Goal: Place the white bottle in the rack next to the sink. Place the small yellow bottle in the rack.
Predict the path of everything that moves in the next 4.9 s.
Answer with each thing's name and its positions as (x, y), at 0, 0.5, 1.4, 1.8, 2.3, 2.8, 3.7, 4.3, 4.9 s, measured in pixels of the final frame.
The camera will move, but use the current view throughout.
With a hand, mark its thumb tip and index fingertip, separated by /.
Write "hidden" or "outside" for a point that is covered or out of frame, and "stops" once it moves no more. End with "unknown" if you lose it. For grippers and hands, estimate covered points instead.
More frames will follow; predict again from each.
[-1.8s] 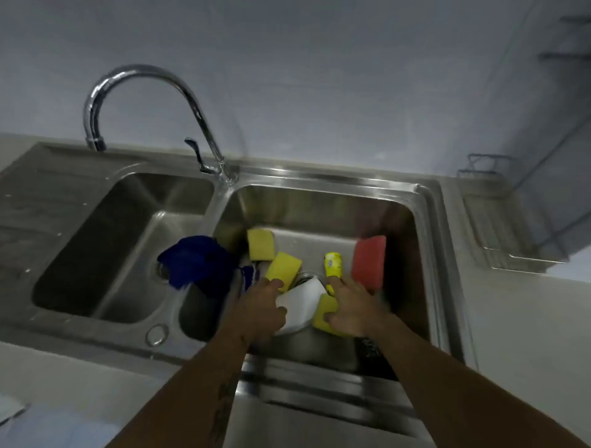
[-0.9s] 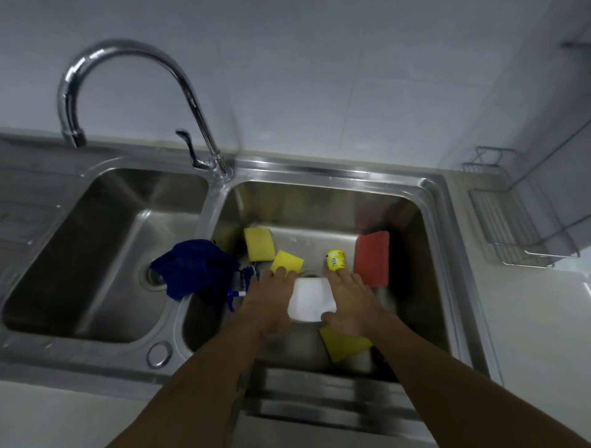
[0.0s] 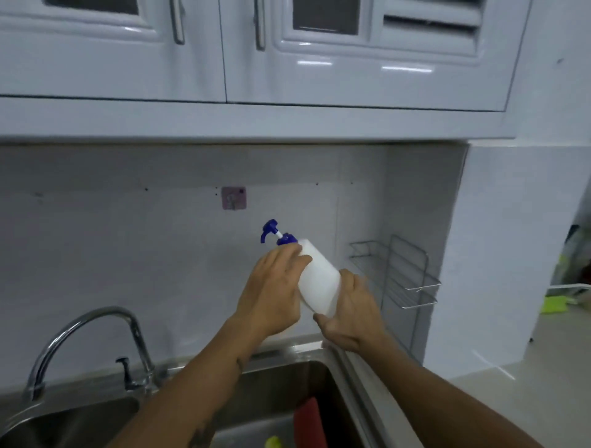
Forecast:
white pump bottle: (314, 275) (378, 228) (374, 242) (368, 239) (361, 234) (371, 226) stops
small yellow bottle with green cap: (273, 443) (273, 443) (273, 443) (273, 443) (273, 443) (273, 443) (273, 443) outside (279, 396)
left hand: (295, 295)/(305, 258) (377, 231)/(386, 194) (374, 227)/(389, 206) (369, 229)/(382, 202) (366, 230)/(375, 202) (309, 284)/(315, 266) outside outside (284, 405)/(288, 380)
right hand: (311, 315)/(336, 277) (375, 256)/(404, 240) (391, 266)/(404, 237) (383, 262)/(393, 230) (379, 268)/(387, 231) (365, 264)/(354, 241) outside outside (323, 428)/(316, 405)

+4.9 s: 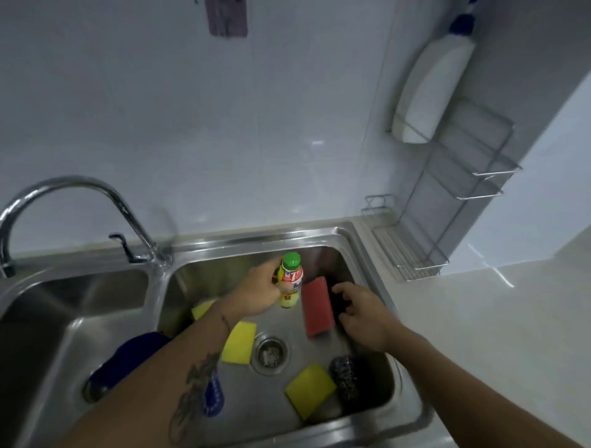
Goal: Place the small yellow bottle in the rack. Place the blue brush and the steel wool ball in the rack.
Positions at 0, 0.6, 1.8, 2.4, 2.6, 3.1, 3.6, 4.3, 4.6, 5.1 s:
small yellow bottle with green cap: (290, 281) (372, 154) (427, 113) stops
blue scrub brush: (213, 393) (213, 393) (213, 393) (213, 393) (213, 393) (213, 393) (213, 393) (206, 366) (234, 372) (250, 384)
left hand: (296, 292)/(300, 268) (383, 142)/(389, 120) (439, 94)/(439, 78) (429, 98)/(424, 75) (398, 106)/(403, 90) (288, 245)/(298, 233) (217, 367)/(219, 360) (219, 388)/(216, 358) (235, 378)/(229, 358) (265, 382)/(238, 367)
right hand: (339, 316)/(331, 293) (383, 172)/(395, 149) (441, 135)/(432, 128) (444, 133)/(446, 123) (467, 127)/(460, 108) (364, 232)/(348, 222) (287, 357)/(274, 342) (283, 380)/(272, 364) (280, 377)/(271, 360) (295, 393)/(290, 376)

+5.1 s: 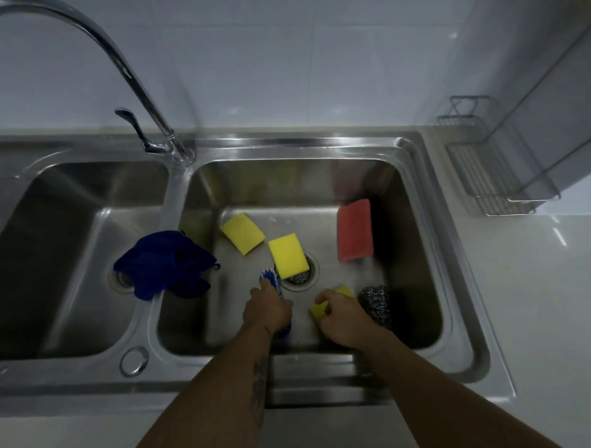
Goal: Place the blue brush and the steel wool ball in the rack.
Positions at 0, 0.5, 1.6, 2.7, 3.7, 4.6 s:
blue scrub brush: (274, 297) (272, 302) (311, 240) (392, 239) (535, 75) outside
steel wool ball: (375, 305) (375, 305) hidden hidden (443, 108) outside
left hand: (290, 299)/(263, 280) (277, 309)/(261, 276) (313, 251)/(313, 226) (381, 324)/(383, 295) (417, 119)/(467, 65) outside
right hand: (321, 317)/(317, 299) (321, 313)/(316, 296) (319, 264)/(329, 225) (402, 257)/(409, 224) (552, 119)/(577, 61) outside

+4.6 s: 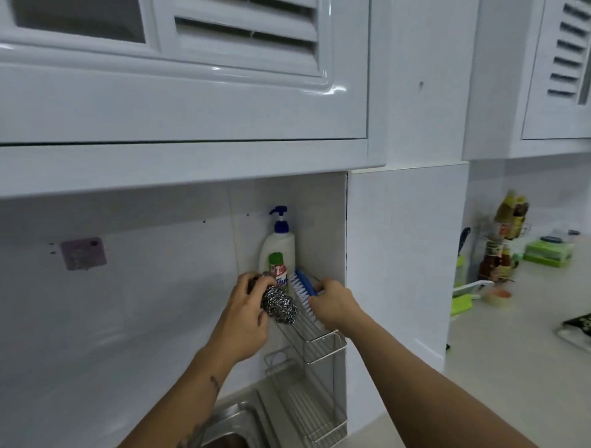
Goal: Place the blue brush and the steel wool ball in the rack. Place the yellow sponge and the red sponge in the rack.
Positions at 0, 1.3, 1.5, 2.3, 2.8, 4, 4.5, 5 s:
blue scrub brush: (306, 294) (310, 305) (316, 313) stops
steel wool ball: (278, 304) (289, 304) (293, 311) (292, 320) (299, 319) stops
left hand: (263, 312)/(276, 281) (276, 308)/(293, 281) (284, 313)/(298, 285) (254, 339)/(263, 322) outside outside outside outside
right hand: (313, 298)/(313, 292) (326, 329)/(315, 319) (326, 326)/(312, 291) (304, 340)/(290, 304) outside outside outside outside

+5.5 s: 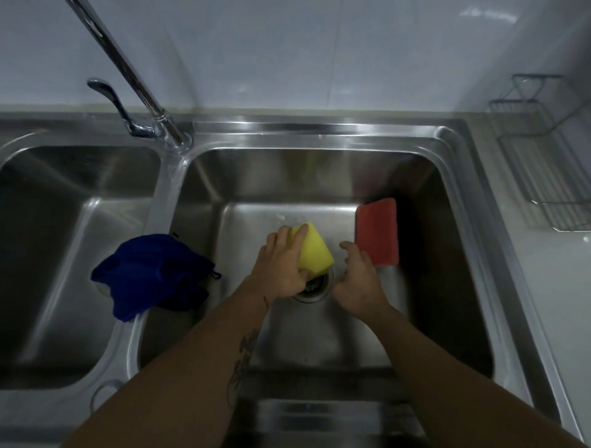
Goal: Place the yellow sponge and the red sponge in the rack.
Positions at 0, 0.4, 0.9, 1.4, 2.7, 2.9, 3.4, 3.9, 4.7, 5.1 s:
yellow sponge: (312, 249) (301, 246) (304, 239) (414, 259) (445, 246) (544, 200) outside (574, 95) (573, 87) (573, 87)
yellow sponge: (286, 262) (287, 261) (293, 256) (386, 273) (408, 258) (480, 216) (584, 144) (530, 119) (516, 119) (516, 119)
yellow sponge: (319, 272) (291, 256) (296, 250) (397, 268) (423, 254) (507, 210) outside (551, 108) (540, 110) (540, 110)
red sponge with black handle: (377, 232) (377, 232) (377, 232) (377, 232) (357, 191) (394, 158) (487, 114) (470, 111) (531, 159) (554, 182)
left hand: (311, 276)/(304, 224) (257, 264)/(260, 223) (256, 260)/(260, 224) (370, 263)/(376, 221) (353, 229)/(372, 178) (377, 194)/(416, 134) (503, 144)/(564, 77) (510, 117)/(568, 36) outside outside
right hand: (335, 285)/(339, 244) (285, 288)/(299, 236) (303, 277)/(300, 229) (390, 296)/(413, 241) (410, 290)/(446, 227) (491, 253)/(553, 179) outside (569, 120)/outside outside outside

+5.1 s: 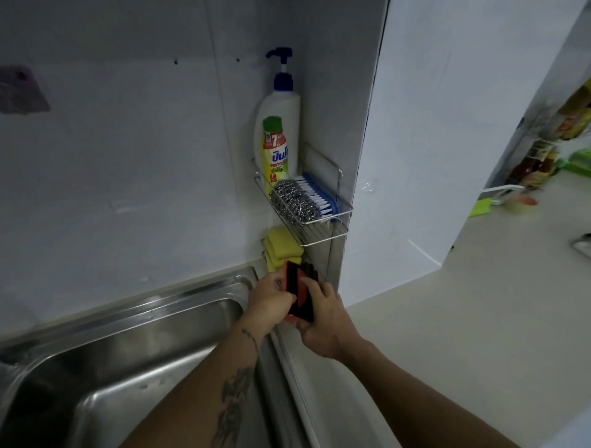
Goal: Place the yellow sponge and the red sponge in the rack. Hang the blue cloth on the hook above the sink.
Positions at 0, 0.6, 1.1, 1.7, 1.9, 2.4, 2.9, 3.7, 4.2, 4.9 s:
red sponge with black handle: (299, 292) (297, 288) (297, 291) (299, 288) (316, 282) stops
blue cloth: outside outside outside outside outside outside outside outside (6, 396) (44, 412)
left hand: (292, 299)/(291, 278) (286, 307)/(293, 292) (263, 308)/(271, 290) (228, 328)/(235, 318) (212, 333)/(221, 318) (3, 438)/(31, 413) outside outside outside (46, 371)/(24, 384)
right hand: (291, 318)/(301, 278) (314, 315)/(302, 288) (305, 311)/(307, 294) (304, 313)/(299, 281) (267, 312)/(262, 280) (81, 408)/(90, 371) outside outside/(54, 405) (70, 367)/(65, 379) (52, 284)/(38, 290)

